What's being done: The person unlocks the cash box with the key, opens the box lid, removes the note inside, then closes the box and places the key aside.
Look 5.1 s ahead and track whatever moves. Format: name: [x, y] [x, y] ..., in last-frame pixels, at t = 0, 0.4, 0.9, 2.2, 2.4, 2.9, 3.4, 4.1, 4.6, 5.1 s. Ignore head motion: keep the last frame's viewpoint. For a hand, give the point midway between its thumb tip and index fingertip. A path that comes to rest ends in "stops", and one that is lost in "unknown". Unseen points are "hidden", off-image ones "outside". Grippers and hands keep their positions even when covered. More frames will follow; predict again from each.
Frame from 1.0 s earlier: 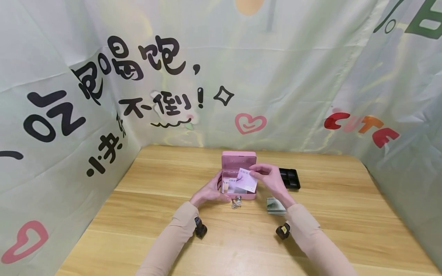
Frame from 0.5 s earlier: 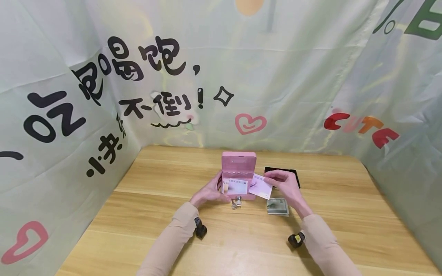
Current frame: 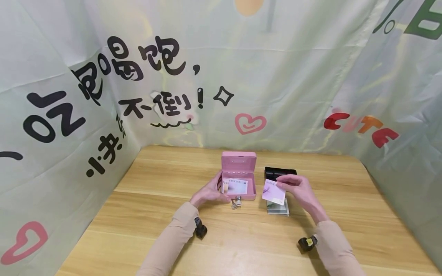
folded purple banknote: [274, 192] [284, 195] [294, 198] [299, 205] [300, 205] [299, 206] [305, 208] stops
right hand: [281, 184] [291, 187] [301, 191] [304, 198] [304, 199] [303, 199] [304, 195] [291, 187] [274, 184] [256, 178]

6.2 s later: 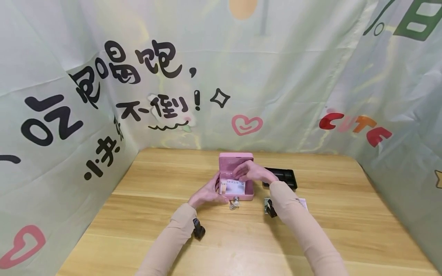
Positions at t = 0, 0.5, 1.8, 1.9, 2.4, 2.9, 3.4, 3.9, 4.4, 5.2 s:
folded pale blue banknote: [235, 187] [235, 187] [237, 186] [237, 186] [237, 185] [238, 179] [239, 179] [247, 180] [261, 181] [297, 181]
right hand: [240, 179] [240, 182] [239, 178] [239, 180] [242, 181] [243, 174] [244, 173] [253, 173] [267, 174] [310, 176]

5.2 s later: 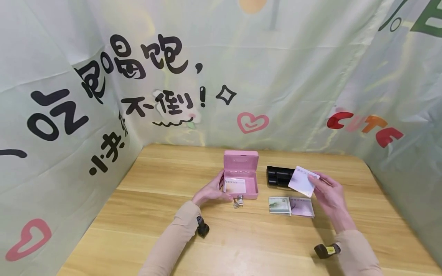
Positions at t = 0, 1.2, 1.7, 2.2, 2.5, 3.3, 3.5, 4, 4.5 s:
folded pale blue banknote: [303, 181] [328, 201] [327, 204] [327, 207] stops
right hand: [317, 176] [337, 195] unknown

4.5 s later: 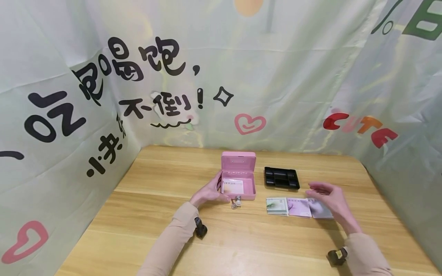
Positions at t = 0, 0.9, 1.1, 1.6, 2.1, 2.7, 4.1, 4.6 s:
right hand: [313, 190] [275, 188] [268, 188] [252, 183] [241, 179] [238, 179] [238, 184] [238, 184]

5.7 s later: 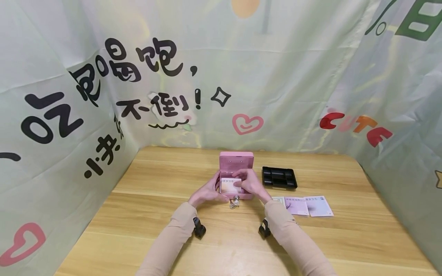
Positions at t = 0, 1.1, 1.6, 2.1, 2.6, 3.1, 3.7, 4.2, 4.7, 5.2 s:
folded peach banknote: [231, 186] [235, 180] [241, 178] [258, 178] [274, 183] [294, 187] [317, 191] [327, 194] [337, 198] [344, 201]
right hand: [238, 182] [243, 173] [250, 171] [267, 171] [284, 175] [305, 180] [329, 184] [337, 186] [346, 189] [352, 193]

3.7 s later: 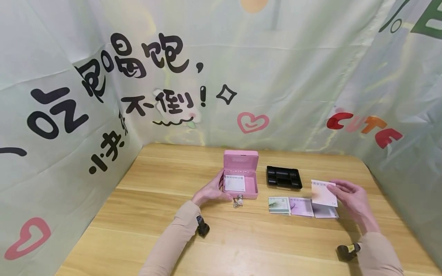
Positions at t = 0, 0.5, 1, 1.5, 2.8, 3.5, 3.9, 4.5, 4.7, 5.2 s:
folded peach banknote: [324, 193] [334, 196] [344, 200] [351, 203] [350, 207] stops
right hand: [335, 185] [343, 188] [353, 192] [359, 195] [359, 198] [352, 192] [339, 186] [320, 181] [314, 180] [296, 180]

